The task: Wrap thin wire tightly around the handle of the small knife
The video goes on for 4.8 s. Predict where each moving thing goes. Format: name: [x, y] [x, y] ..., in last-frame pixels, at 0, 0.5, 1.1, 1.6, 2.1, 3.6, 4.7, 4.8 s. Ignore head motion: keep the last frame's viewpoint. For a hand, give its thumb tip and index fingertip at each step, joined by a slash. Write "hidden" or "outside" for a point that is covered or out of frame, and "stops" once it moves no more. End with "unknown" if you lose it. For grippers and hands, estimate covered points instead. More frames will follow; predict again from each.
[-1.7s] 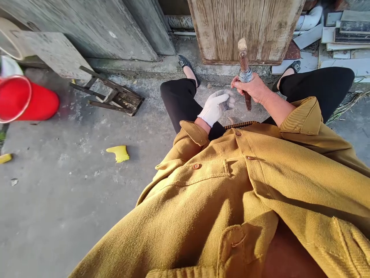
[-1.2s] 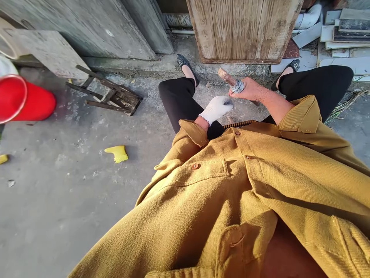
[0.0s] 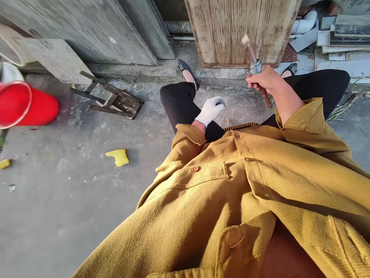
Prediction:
wooden stick wound with thin wire: [256, 69] [248, 78] [250, 84] [245, 98] [244, 88] [246, 98] [244, 89] [247, 72]
small knife: hidden hidden [229, 108] [227, 86] hidden [232, 94] [231, 103] [230, 105]
left hand: [224, 107]/[227, 105] [232, 100]/[234, 102] [231, 109]/[235, 113] [227, 89]/[229, 91] [237, 107]/[238, 109] [237, 96]/[237, 98] [236, 94]/[234, 99] [237, 98]/[236, 103]
right hand: [245, 82]/[248, 82] [238, 92]/[243, 87] [248, 90]/[251, 88] [246, 106]/[251, 105] [245, 94]/[247, 96] [245, 106]/[248, 106] [240, 96]/[245, 98] [241, 75]/[245, 82]

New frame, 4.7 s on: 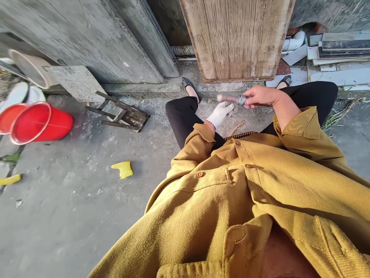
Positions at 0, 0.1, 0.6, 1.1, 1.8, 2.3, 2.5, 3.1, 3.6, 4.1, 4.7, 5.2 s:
wooden stick wound with thin wire: [242, 100] [244, 85] [245, 118] [245, 85] [251, 80] [247, 115] [242, 115] [246, 112] [250, 80] [245, 118] [245, 86] [242, 121]
left hand: [235, 105]/[233, 110] [236, 108]/[235, 113] [231, 105]/[229, 109] [236, 120]/[237, 123] [236, 110]/[233, 116] [234, 111]/[232, 116] [231, 107]/[229, 112] [237, 113]/[233, 118] [236, 113]/[233, 118] [232, 111]/[231, 116] [240, 120]/[238, 124] [229, 110]/[229, 113]
right hand: [238, 107]/[244, 108] [238, 88]/[242, 94] [246, 122]/[249, 121] [241, 87]/[243, 92] [243, 77]/[247, 86] [250, 117]/[252, 118] [243, 121]/[246, 118] [248, 114]/[251, 116] [242, 80]/[245, 88] [244, 124]/[248, 122] [239, 90]/[244, 94] [244, 126]/[248, 123]

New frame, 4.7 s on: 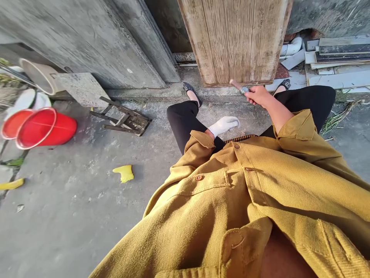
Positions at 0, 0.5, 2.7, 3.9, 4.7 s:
wooden stick wound with thin wire: [245, 90] [242, 124] [246, 86] [246, 125] [247, 117]
left hand: [240, 123]/[238, 127] [229, 113]/[230, 117] [239, 116]/[236, 120] [235, 119]/[235, 122] [237, 119]/[237, 122]
right hand: [239, 94]/[244, 98] [245, 129]/[249, 126] [240, 89]/[245, 95] [248, 129]/[253, 125] [248, 121]/[252, 119]

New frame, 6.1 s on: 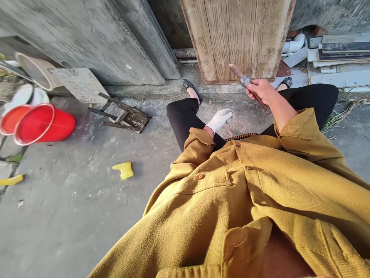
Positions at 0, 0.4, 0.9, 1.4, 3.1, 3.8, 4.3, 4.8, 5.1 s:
wooden stick wound with thin wire: [246, 82] [246, 111] [244, 89] [246, 126] [245, 102] [242, 97] [241, 103] [245, 95] [246, 125]
left hand: [235, 112]/[234, 118] [239, 118]/[237, 122] [236, 114]/[234, 118] [236, 115]/[236, 119] [239, 120]/[237, 124] unknown
right hand: [240, 83]/[245, 91] [247, 115]/[252, 115] [238, 92]/[246, 97] [248, 130]/[253, 126] [246, 107]/[251, 109] [240, 101]/[246, 104] [240, 109]/[247, 109] [244, 100]/[248, 102] [246, 127]/[251, 124]

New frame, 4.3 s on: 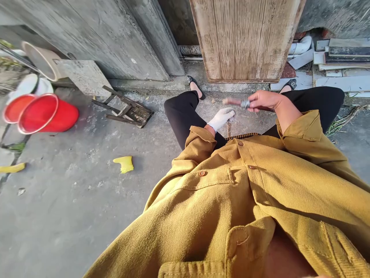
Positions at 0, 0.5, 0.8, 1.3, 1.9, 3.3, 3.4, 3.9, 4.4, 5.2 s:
wooden stick wound with thin wire: [245, 103] [249, 95] [248, 125] [246, 114] [249, 95] [247, 92] [250, 86] [247, 125] [251, 86] [251, 83]
left hand: [239, 112]/[235, 117] [243, 114]/[239, 121] [241, 115]/[236, 120] [241, 120]/[240, 124] [239, 121]/[239, 125] [235, 112]/[235, 116] [236, 114]/[236, 119] [238, 118]/[237, 121] [242, 117]/[238, 122] [238, 117]/[237, 122]
right hand: [244, 109]/[251, 110] [247, 101]/[251, 103] [248, 127]/[254, 124] [247, 119]/[252, 118] [245, 99]/[250, 103] [243, 100]/[251, 103] [244, 89]/[252, 95] [249, 129]/[254, 126] [245, 93]/[253, 98] [243, 89]/[251, 94]

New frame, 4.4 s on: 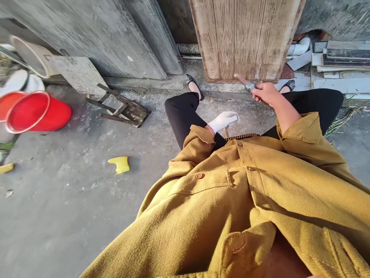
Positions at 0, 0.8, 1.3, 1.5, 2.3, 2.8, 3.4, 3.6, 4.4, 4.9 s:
wooden stick wound with thin wire: [250, 86] [250, 83] [244, 124] [247, 92] [248, 89] [246, 126] [250, 88] [252, 93] [247, 97] [248, 110]
right hand: [244, 93]/[252, 98] [242, 89]/[251, 94] [247, 129]/[253, 126] [244, 100]/[251, 103] [243, 94]/[250, 99] [248, 129]/[253, 126] [245, 87]/[251, 94] [249, 97]/[254, 101] [248, 102]/[252, 106] [247, 115]/[253, 115]

